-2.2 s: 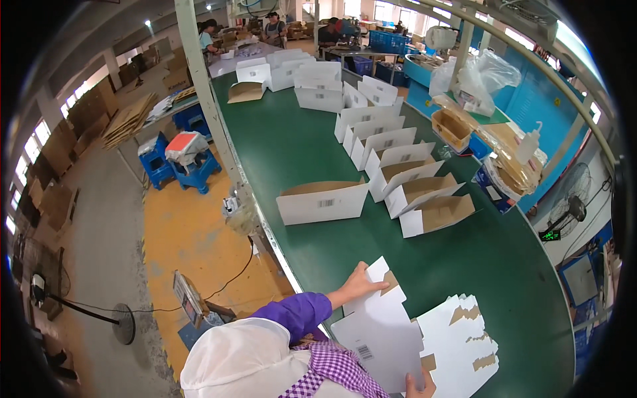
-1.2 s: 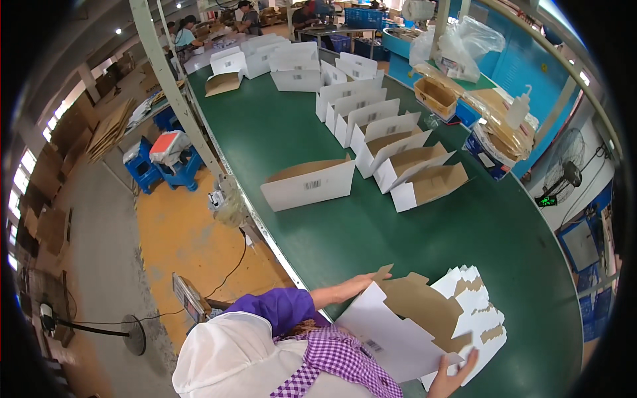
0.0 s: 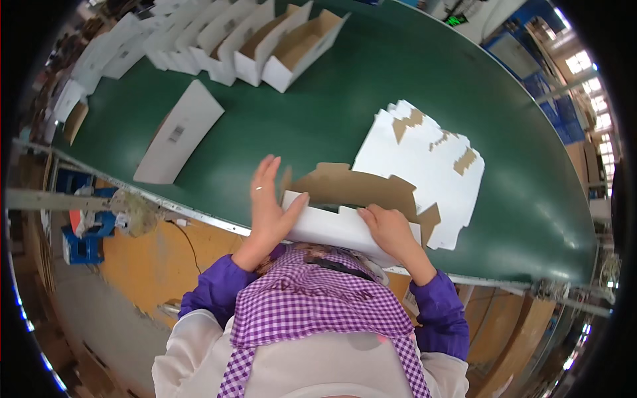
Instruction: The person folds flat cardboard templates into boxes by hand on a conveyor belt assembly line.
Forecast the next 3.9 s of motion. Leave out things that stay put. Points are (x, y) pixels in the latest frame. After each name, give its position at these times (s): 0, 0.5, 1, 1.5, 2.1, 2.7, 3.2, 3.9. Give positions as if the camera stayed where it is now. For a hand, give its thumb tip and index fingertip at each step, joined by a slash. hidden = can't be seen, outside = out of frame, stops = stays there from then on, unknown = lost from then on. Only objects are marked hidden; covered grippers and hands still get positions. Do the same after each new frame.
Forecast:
white cardboard box with barcode: (350, 214) (353, 214) (348, 214) (344, 216) (347, 222) (349, 230) (346, 232) (343, 232)
left hand: (306, 198)/(291, 163) (340, 249)/(356, 222) (339, 247)/(352, 221) (286, 197)/(272, 159) (291, 198)/(295, 181) (307, 211)/(311, 191) (313, 218)/(317, 192) (317, 212)/(317, 195)
right hand: (363, 211)/(371, 219) (431, 210)/(447, 196) (404, 229)/(406, 215) (400, 229)/(401, 210) (401, 230)/(400, 216) (392, 243)/(389, 228) (378, 244)/(388, 220) (382, 240)/(387, 221)

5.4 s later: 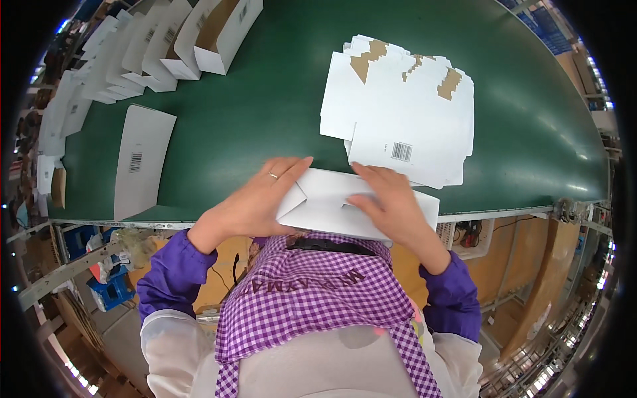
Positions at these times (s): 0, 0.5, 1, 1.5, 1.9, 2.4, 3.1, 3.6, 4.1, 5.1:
white cardboard box with barcode: (343, 204) (340, 194) (346, 186) (341, 197) (332, 194) (328, 121) (164, 142) (162, 146) stops
white cardboard box with barcode: (398, 117) (398, 117) (398, 117) (398, 117) (398, 117) (398, 117) (398, 117) (395, 125) (391, 120) (385, 129)
left hand: (295, 231)/(309, 161) (291, 225)/(305, 156) (281, 213)/(297, 141) (270, 223)/(289, 158) (260, 218)/(280, 158) (240, 144)/(235, 131) (156, 157)/(156, 159) (140, 145)/(127, 129) (324, 118)/(309, 99) (328, 132)/(300, 105)
right hand: (352, 204)/(358, 167) (359, 241)/(352, 170) (407, 233)/(412, 159) (406, 212)/(402, 176) (390, 243)/(396, 174) (392, 180)/(406, 124) (349, 163)/(349, 146) (435, 150)/(446, 141) (440, 137)/(450, 137) (445, 137)/(451, 138)

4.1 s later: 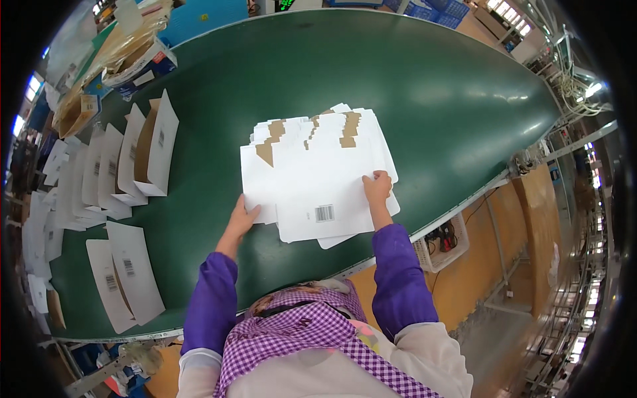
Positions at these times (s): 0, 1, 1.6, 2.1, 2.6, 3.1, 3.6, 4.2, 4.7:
white cardboard box with barcode: (314, 187) (311, 198) (302, 209) (290, 229) (282, 248) (261, 260) (272, 256) (280, 248) (288, 252)
left hand: (257, 209)/(241, 196) (266, 218)/(236, 202) (253, 192)/(241, 183) (243, 220)/(237, 216) (247, 256)/(243, 248) (220, 272)/(215, 265) (226, 270)/(216, 264) (288, 258)/(285, 260) (296, 256)/(283, 251)
right hand: (365, 179)/(376, 173) (367, 178)/(374, 176) (360, 186)/(360, 186) (363, 204)/(348, 197) (353, 223)/(339, 214) (326, 228)/(312, 211) (329, 227)/(314, 211) (347, 219)/(332, 208) (370, 219)/(347, 215)

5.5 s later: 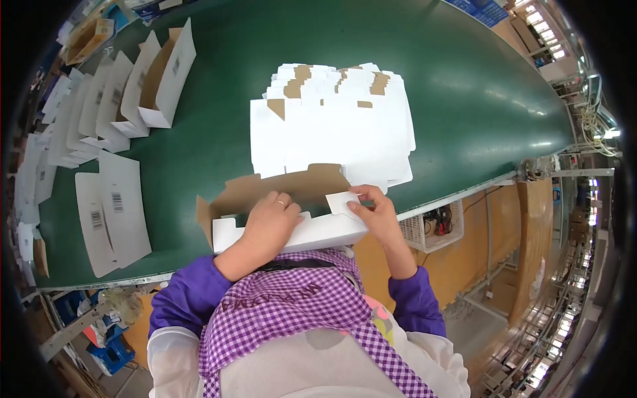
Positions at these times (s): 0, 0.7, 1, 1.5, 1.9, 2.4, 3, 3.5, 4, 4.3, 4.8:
white cardboard box with barcode: (289, 211) (284, 213) (286, 212) (290, 214) (288, 221) (291, 222) (288, 222) (285, 189) (195, 188) (146, 203) (149, 202)
left hand: (297, 220)/(297, 211) (222, 212)/(191, 179) (223, 216)/(195, 186) (226, 217)/(227, 200) (229, 227)/(234, 213) (250, 226)/(245, 196) (254, 220)/(252, 192) (195, 204)/(199, 198) (172, 209)/(174, 205) (134, 207)/(134, 208) (197, 192)/(182, 178)
right hand: (351, 207)/(351, 188) (348, 201)/(343, 184) (349, 201)/(344, 185) (348, 197)/(343, 180) (350, 208)/(333, 197) (331, 220)/(329, 195) (328, 217)/(330, 186) (336, 216)/(324, 167) (256, 196)/(254, 173) (272, 207)/(267, 186) (341, 180)/(341, 168)

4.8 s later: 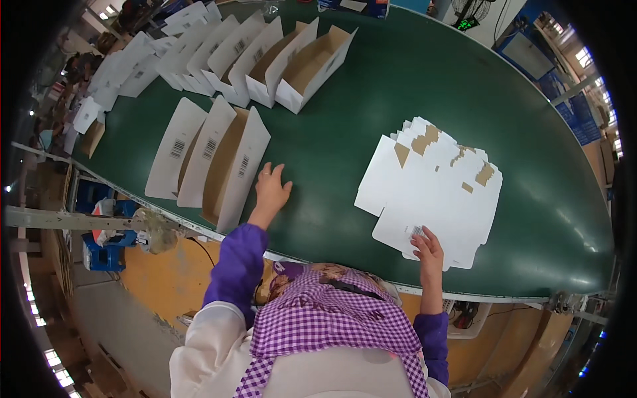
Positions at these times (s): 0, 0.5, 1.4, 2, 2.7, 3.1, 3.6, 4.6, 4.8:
white cardboard box with barcode: (237, 167) (201, 152) (206, 155) stops
white cardboard box with barcode: (426, 202) (422, 203) (409, 208) (403, 235) (420, 337) (433, 355) (422, 322) (363, 240) (360, 236)
left hand: (287, 184)/(281, 164) (241, 150)/(230, 142) (362, 156)/(345, 147) (373, 145)/(368, 140) (442, 183)/(439, 169) (453, 195)/(454, 181) (459, 210)/(465, 197) (293, 187)/(308, 173) (291, 189)/(307, 178)
right hand: (418, 239)/(421, 228) (454, 239)/(460, 233) (452, 224)/(450, 222) (450, 265)/(455, 246) (428, 308)/(426, 299) (468, 336)/(452, 319) (424, 314)/(422, 308) (445, 262)/(458, 242) (399, 289)/(410, 260)

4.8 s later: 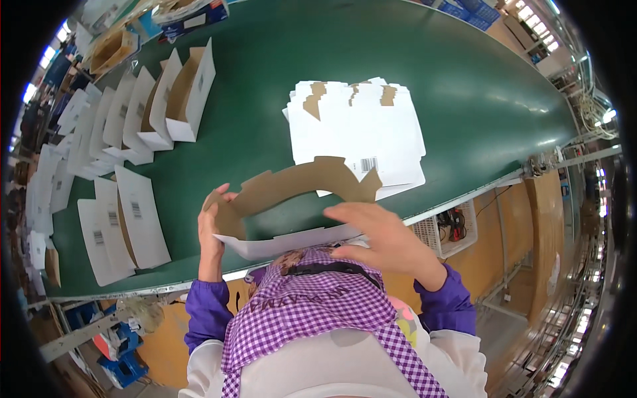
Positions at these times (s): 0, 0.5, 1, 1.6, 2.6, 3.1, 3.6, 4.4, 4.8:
white cardboard box with barcode: (294, 209) (287, 217) (284, 222) (291, 222) (283, 222) (290, 220) (291, 228) stops
left hand: (214, 203)/(226, 187) (214, 208)/(217, 187) (299, 258)/(299, 225) (300, 259)/(300, 226) (225, 234)/(185, 220) (234, 239)/(227, 224) (238, 233)/(241, 213) (262, 229)/(252, 203) (259, 229)/(252, 204)
right hand: (348, 234)/(342, 202) (314, 226)/(321, 225) (316, 211)/(317, 200) (349, 181)/(346, 177) (343, 202)/(339, 191) (349, 200)/(345, 190) (350, 200)/(338, 196) (333, 224)/(329, 194) (333, 218)/(330, 191)

